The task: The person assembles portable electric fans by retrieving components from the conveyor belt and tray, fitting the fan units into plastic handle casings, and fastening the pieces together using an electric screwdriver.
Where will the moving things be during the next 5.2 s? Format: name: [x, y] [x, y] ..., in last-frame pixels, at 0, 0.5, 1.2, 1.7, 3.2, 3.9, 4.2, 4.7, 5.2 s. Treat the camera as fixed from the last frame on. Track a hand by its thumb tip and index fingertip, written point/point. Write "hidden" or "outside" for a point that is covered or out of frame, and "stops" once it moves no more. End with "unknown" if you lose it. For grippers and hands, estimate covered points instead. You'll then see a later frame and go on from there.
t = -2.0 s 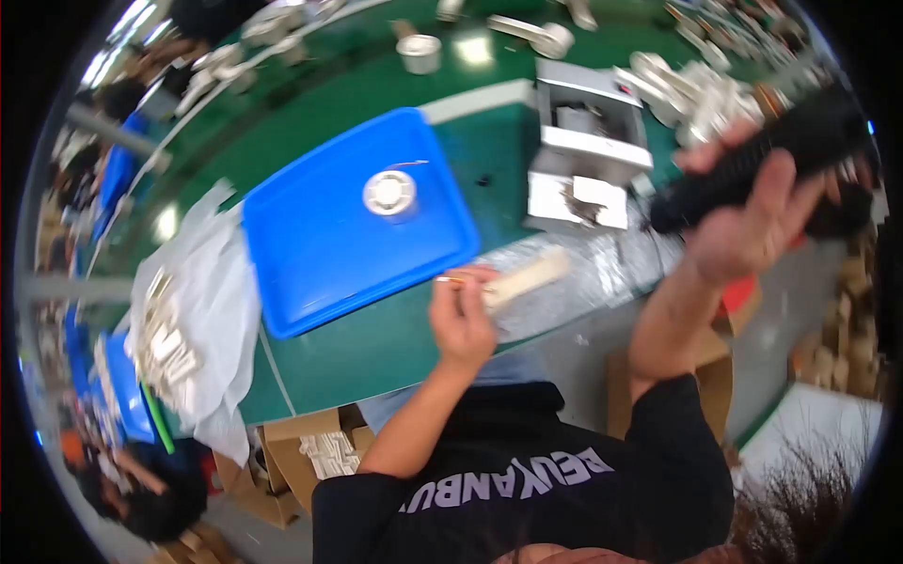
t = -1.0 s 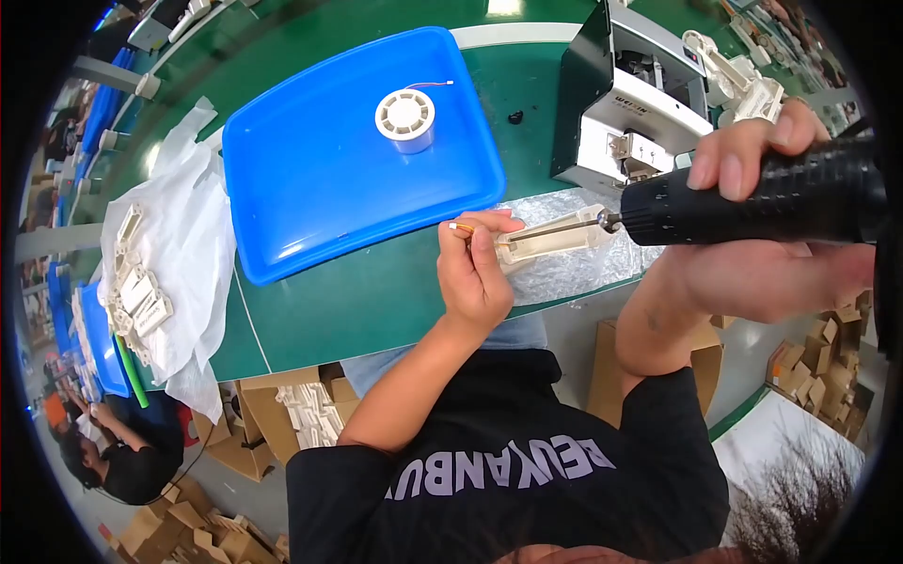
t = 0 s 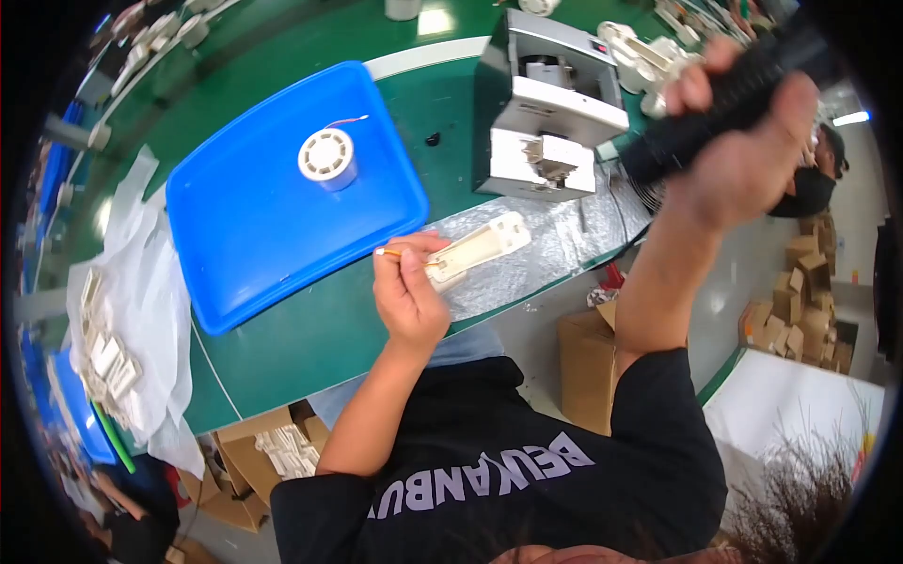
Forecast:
black electric screwdriver: [722, 106] [677, 197] [754, 240] [736, 176] [682, 260] [674, 263] [757, 261] [725, 160] [724, 134]
white portable fan with handle: [468, 252] [496, 254] [474, 255] [478, 258] [524, 273] [534, 272] [502, 265] [310, 34] [316, 18]
round white fan unit: [327, 157] [327, 157] [327, 157] [327, 157] [327, 157] [327, 157] [327, 157] [327, 157] [261, 332]
left hand: [409, 251]/[423, 253] [414, 251]/[428, 252] [424, 252]/[434, 251] [423, 254]/[433, 251] [433, 254]/[435, 257] [439, 257]/[440, 257] [420, 241]/[430, 246] [302, 49]/[257, 40] [275, 328]/[237, 305]
right hand: [816, 106]/[758, 42] [834, 215]/[738, 83] [869, 293]/[836, 155] [845, 194]/[765, 94] [769, 414]/[759, 232] [717, 353]/[744, 268] [833, 345]/[841, 190] [750, 161]/[793, 148] [105, 301]/[94, 309]

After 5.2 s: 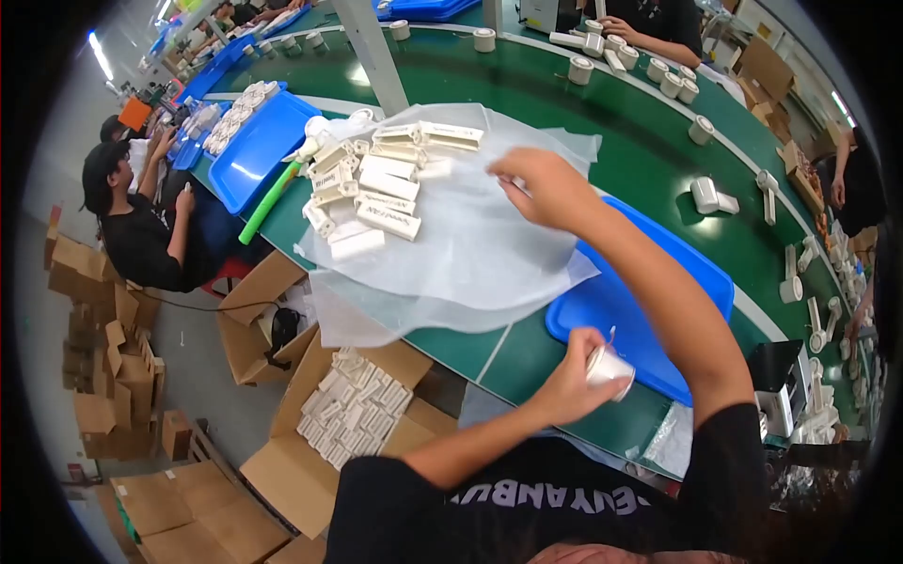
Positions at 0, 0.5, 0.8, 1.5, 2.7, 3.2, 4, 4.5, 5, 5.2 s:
black electric screwdriver: [816, 463] [824, 452] [824, 452] [824, 452] [824, 452] [824, 452] [824, 452] [823, 470] [824, 434] [788, 514]
round white fan unit: [608, 371] [572, 357] [624, 402] [676, 465] [676, 444] [674, 445] [686, 442] [687, 438] [690, 436] hidden
white plastic handle casing: [450, 137] [561, 178] [731, 466] [753, 479] [707, 455] [703, 458] [708, 468] [718, 464] [723, 456] [724, 453]
left hand: [625, 382]/[608, 338] [587, 370]/[593, 324] [639, 394]/[647, 374] [681, 473]/[699, 454] [672, 468]/[694, 433] [676, 463]/[690, 434] [675, 460]/[683, 454] [698, 435]/[699, 435] [698, 427]/[695, 432] [696, 425]/[693, 427]
right hand: [516, 186]/[498, 172] [578, 214]/[578, 180] [716, 464]/[733, 451] [730, 482]/[745, 456] [676, 459]/[705, 437] [674, 462]/[703, 444] [673, 472]/[702, 456] [823, 460]/[841, 455] unknown

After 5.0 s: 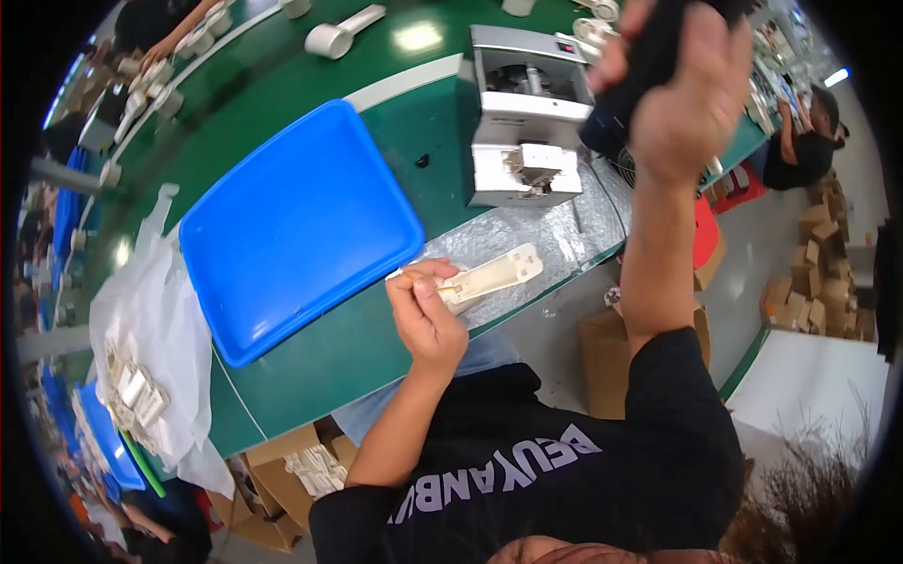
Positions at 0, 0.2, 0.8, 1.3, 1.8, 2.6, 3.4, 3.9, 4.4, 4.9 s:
black electric screwdriver: [649, 63] [728, 236] [657, 205] [766, 262] [690, 99] [584, 261] [680, 67] [660, 231] [636, 258] [697, 209]
right hand: [748, 47]/outside [847, 275]/[776, 146] [784, 291]/[666, 164] [880, 299]/[862, 174] [785, 80]/[695, 10] [692, 94]/outside [743, 32]/[698, 1] [827, 301]/[701, 135] [740, 389]/[663, 229] [791, 324]/[676, 170]

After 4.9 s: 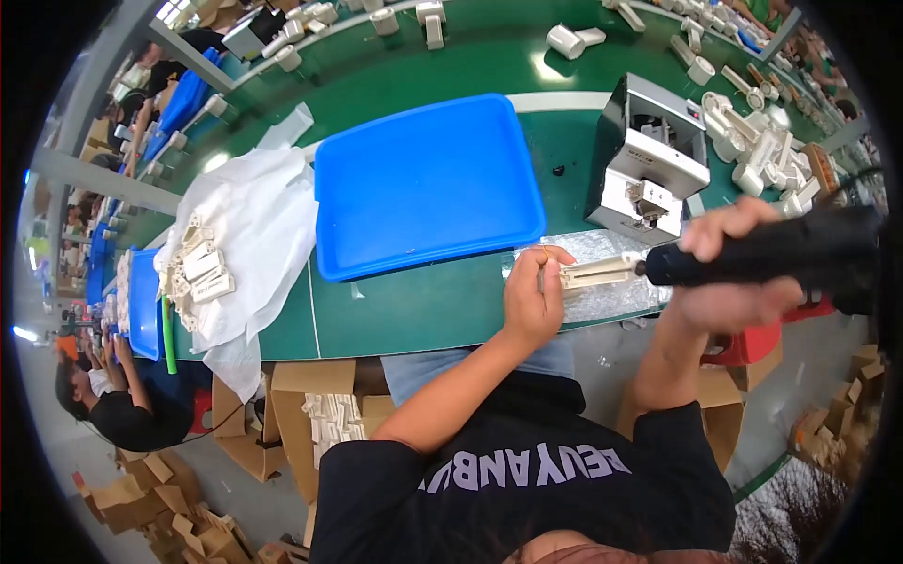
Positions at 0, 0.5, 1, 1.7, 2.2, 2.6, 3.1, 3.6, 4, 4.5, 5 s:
black electric screwdriver: [762, 254] [811, 219] [769, 149] stops
round white fan unit: hidden [427, 78] [450, 82] stops
white plastic handle casing: [598, 272] [400, 45] [395, 90] stops
round white fan unit: [384, 21] [384, 21] [384, 21] [366, 54] [395, 159] stops
round white fan unit: [288, 58] [288, 58] [288, 58] [305, 55] [353, 202] [367, 181] stops
bunch of white handle casings: hidden hidden hidden hidden [169, 326] [172, 326] [177, 295] [183, 276] [177, 269] [175, 274] [247, 192]
bunch of white handle casings: hidden hidden hidden hidden [186, 287] [189, 286] [197, 271] [205, 257] [216, 237] [201, 222] [335, 181]
left hand: [555, 263]/[557, 265] [403, 65]/[416, 67] [344, 89]/[341, 86] [311, 62]/[299, 46] [326, 238]/[307, 199] [193, 317]/[167, 307] [198, 297]/[179, 284] [198, 274]/[189, 273] [202, 265]/[191, 270] [182, 278]/[173, 288] [266, 213]/[256, 206]
right hand: [814, 326]/[750, 209] [800, 225]/[838, 215] [387, 23]/[385, 7] [354, 60]/[355, 45] [384, 183]/[366, 140] [223, 296]/[201, 267] [220, 290]/[194, 260] [220, 260]/[205, 250] [233, 236]/[206, 229] [215, 227]/[192, 212] [356, 222]/[324, 175]

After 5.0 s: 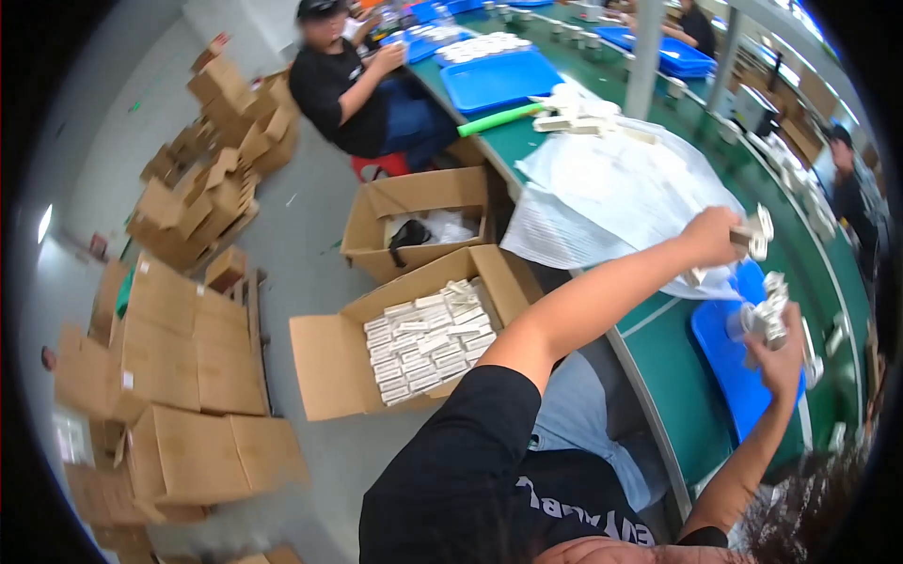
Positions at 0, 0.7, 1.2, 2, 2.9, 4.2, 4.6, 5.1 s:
round white fan unit: [772, 337] [772, 337] [770, 374] [759, 447] [734, 486] [729, 490] [724, 495] [734, 482]
bunch of white handle casings: [752, 234] [746, 315] [740, 320] stops
bunch of white handle casings: [769, 310] [760, 374] stops
white plastic handle casing: hidden hidden [762, 480] [759, 481] [777, 500] [781, 510] [778, 510] [747, 508]
left hand: [735, 252]/[732, 236] [734, 335]/[750, 300] [785, 366]/[804, 346] [752, 462]/[769, 433] [739, 488]/[746, 481] [741, 495]/[739, 494] [737, 499]/[735, 498] [724, 507]/[750, 478]
right hand: [752, 340]/[775, 303] [780, 390]/[789, 386] [757, 466]/[775, 463] [746, 466]/[769, 453] [767, 489]/[785, 477] [771, 526]/[802, 502] [766, 524]/[799, 502] [735, 499]/[761, 490]

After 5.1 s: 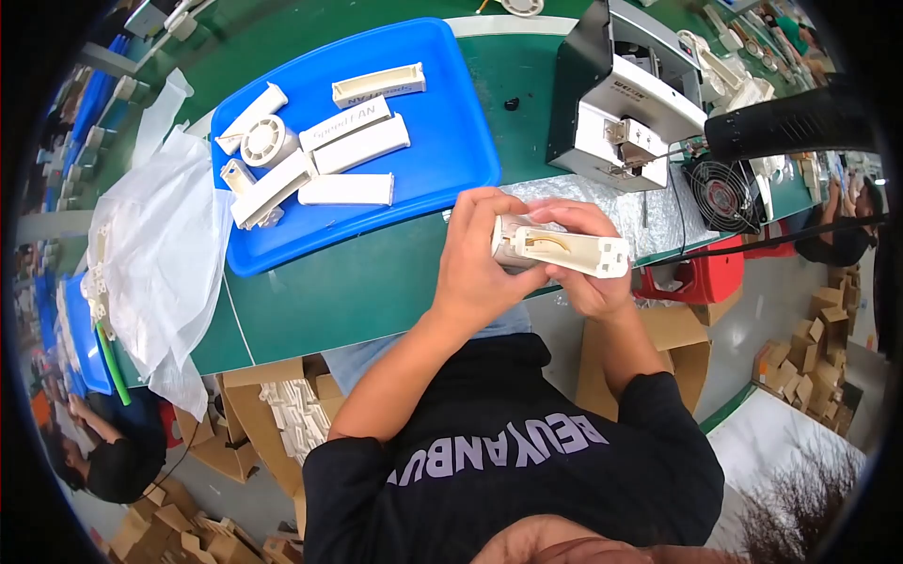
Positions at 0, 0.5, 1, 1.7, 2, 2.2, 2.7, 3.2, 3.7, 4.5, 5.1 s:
black electric screwdriver: [787, 124] [787, 124] [787, 124] [787, 124] [796, 135] [815, 147] [803, 229] [767, 182] [766, 211] [799, 191] [772, 230]
round white fan unit: [511, 240] [511, 237] [517, 252] [538, 254] [516, 240] [512, 234] hidden hidden hidden hidden hidden
white plastic handle casing: [571, 250] [559, 235] [567, 250] [583, 223] [588, 221] [581, 214] [572, 213] [575, 227] [570, 220] [573, 220] [581, 233]
left hand: [550, 263]/[521, 209] [551, 258]/[522, 206] [536, 284]/[525, 234] [543, 252]/[533, 242] [538, 220]/[533, 224] [532, 212]/[532, 216] [509, 204]/[522, 208] [509, 206]/[516, 214] [512, 209]/[516, 216] [509, 207]/[523, 213] [515, 211]/[517, 225]
right hand: [537, 265]/[554, 210] [535, 253]/[553, 207] [542, 266]/[551, 223] [615, 268]/[668, 213] [793, 134]/[841, 126] unknown

